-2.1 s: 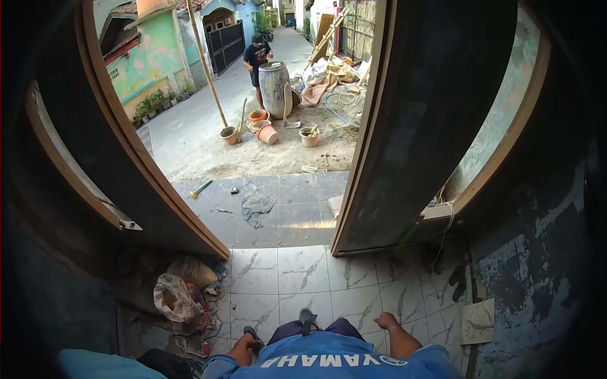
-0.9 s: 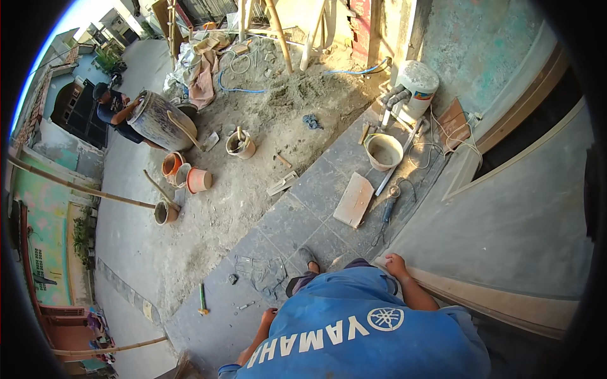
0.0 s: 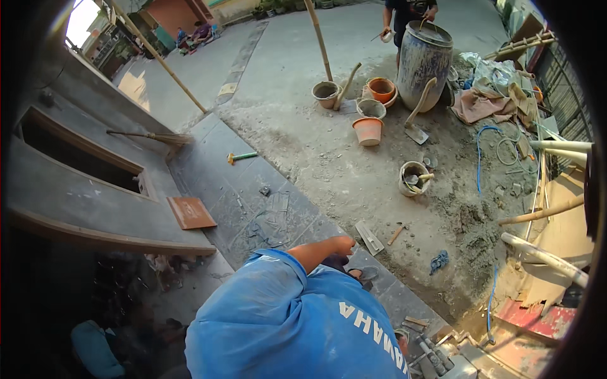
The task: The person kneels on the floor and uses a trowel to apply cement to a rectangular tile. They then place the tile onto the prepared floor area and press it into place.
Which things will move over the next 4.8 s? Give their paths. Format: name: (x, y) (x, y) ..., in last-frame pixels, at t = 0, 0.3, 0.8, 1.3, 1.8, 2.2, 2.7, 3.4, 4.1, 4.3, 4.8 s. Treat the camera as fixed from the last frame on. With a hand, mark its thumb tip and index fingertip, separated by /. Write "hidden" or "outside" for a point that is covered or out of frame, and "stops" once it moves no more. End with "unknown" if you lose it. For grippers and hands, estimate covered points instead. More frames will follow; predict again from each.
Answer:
left hand: (351, 256)/(351, 248) (365, 255)/(364, 246) (352, 245)/(348, 240) (336, 257)/(333, 248) (385, 241)/(384, 238) (428, 237)/(426, 234) (447, 217)/(446, 211) (493, 241)/(495, 236) (481, 288)/(485, 289) (459, 305)/(462, 307) (443, 257)/(438, 260)
right hand: (403, 334)/(398, 336) (454, 291)/(445, 294) (431, 273)/(430, 274) (420, 283)/(419, 282) (397, 336)/(394, 337) (403, 329)/(399, 329) (448, 294)/(443, 297) (448, 259)/(443, 259) (472, 231)/(470, 224) (470, 208)/(470, 204) (480, 190)/(480, 190)

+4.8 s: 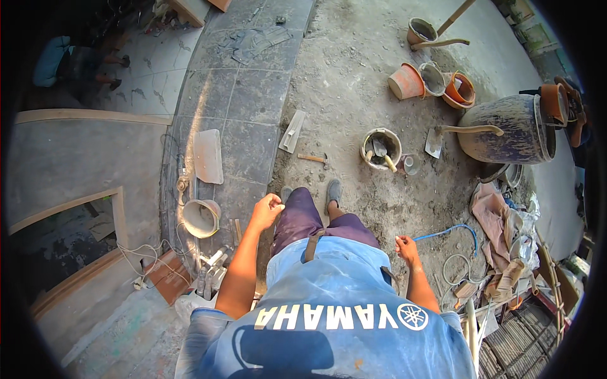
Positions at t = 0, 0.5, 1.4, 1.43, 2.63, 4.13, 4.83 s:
left hand: (283, 206)/(279, 202) (284, 233)/(280, 232) (271, 149)/(269, 138) (272, 146)/(270, 134) (272, 138)/(271, 125) (272, 140)/(271, 125) (282, 137)/(279, 123)
right hand: (395, 238)/(396, 239) (348, 237)/(351, 238) (286, 139)/(293, 144) (285, 138)/(292, 143) (351, 139)/(354, 142) (382, 165)/(384, 161) (353, 135)/(354, 131)

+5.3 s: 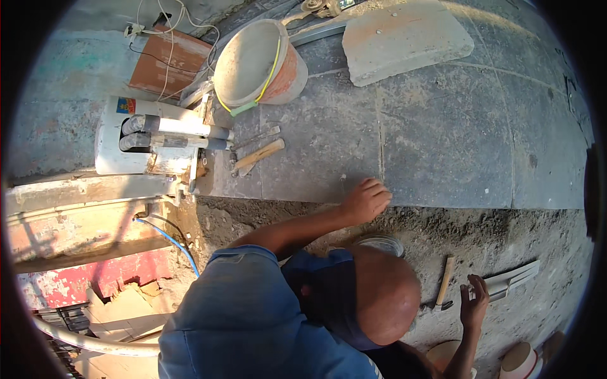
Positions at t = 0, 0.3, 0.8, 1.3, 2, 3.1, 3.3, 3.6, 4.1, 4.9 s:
small flat scraper blade: (246, 169) (244, 161) (242, 151) (296, 137) (487, 256) (475, 232) (470, 231) (458, 231) (426, 227) (420, 233)
small hammer with pale wooden handle: (259, 154) (259, 154) (262, 133) (271, 124) hidden hidden hidden hidden hidden hidden
left hand: (386, 204)/(388, 199) (253, 167)/(252, 160) (256, 156)/(249, 150) (277, 148)/(278, 141) (470, 199)/(482, 191) (454, 202)/(483, 194) (456, 201)/(483, 193) unknown
right hand: (466, 289)/(473, 278) (474, 299)/(480, 289) (474, 310)/(481, 301) (471, 299)/(478, 293) (457, 249)/(456, 243) (448, 224)/(456, 215) (439, 222)/(448, 213) (423, 221)/(433, 213) (393, 220)/(398, 213) (388, 227)/(393, 222)

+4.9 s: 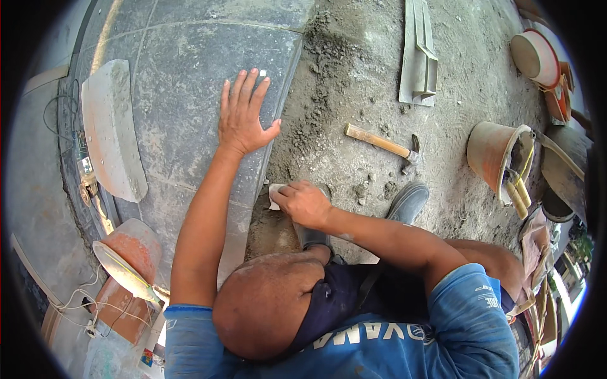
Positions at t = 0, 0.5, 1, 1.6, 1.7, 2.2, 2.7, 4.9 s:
small flat scraper blade: (276, 196) (336, 53) (327, 46) (320, 45) (320, 43) (327, 44) (329, 46) (318, 44)
left hand: (275, 118)/(271, 77) (285, 81)/(279, 36) (288, 60)/(283, 14) (290, 61)/(284, 15) unknown
right hand: (285, 201)/(281, 192) (342, 58)/(337, 51) (331, 56)/(326, 38) (327, 54)/(317, 38) (329, 53)/(319, 37) (335, 58)/(324, 36) (339, 60)/(328, 36) (325, 55)/(318, 37)

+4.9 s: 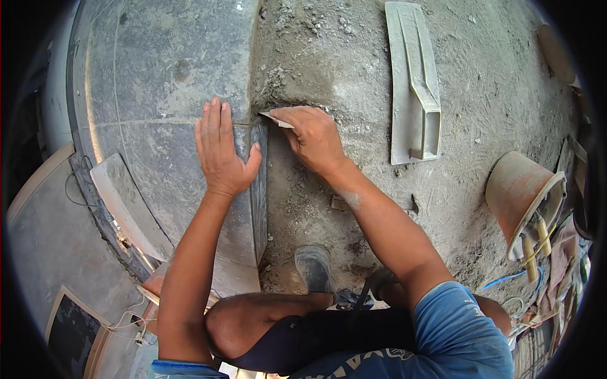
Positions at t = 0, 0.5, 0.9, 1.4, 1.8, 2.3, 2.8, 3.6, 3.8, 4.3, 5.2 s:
small flat scraper blade: (277, 119) (276, 117) (270, 119) (275, 113) (285, 109) (290, 118) (363, 134) (396, 129) (379, 136) (367, 144) (372, 153)
right hand: (289, 129)/(273, 111) (289, 126)/(275, 108) (280, 123)/(267, 111) (285, 122)/(277, 109) (291, 119)/(290, 105) (293, 116)/(302, 122) (376, 131)/(371, 138) (400, 150)/(406, 135) (369, 154)/(373, 133) (355, 156)/(360, 150) (366, 167)/(369, 159)

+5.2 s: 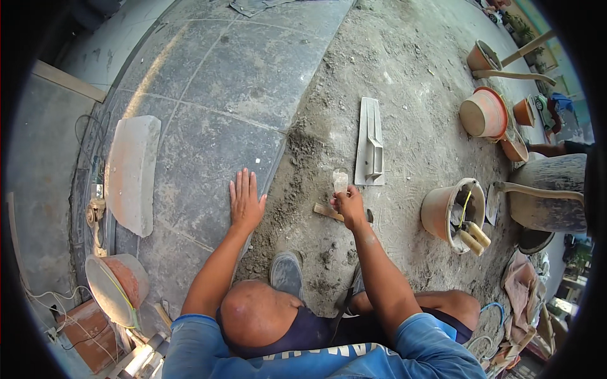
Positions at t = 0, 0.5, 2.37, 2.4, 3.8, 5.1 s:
small flat scraper blade: (340, 183) (328, 185) hidden hidden hidden hidden
left hand: (263, 197)/(251, 173) (266, 163)/(258, 139) (373, 190)/(361, 144) (401, 198)/(390, 149) (578, 254)/(581, 244) unknown
right hand: (336, 191)/(338, 189) (328, 195)/(337, 186) outside outside (488, 374)/(480, 377) (546, 299)/(543, 302)

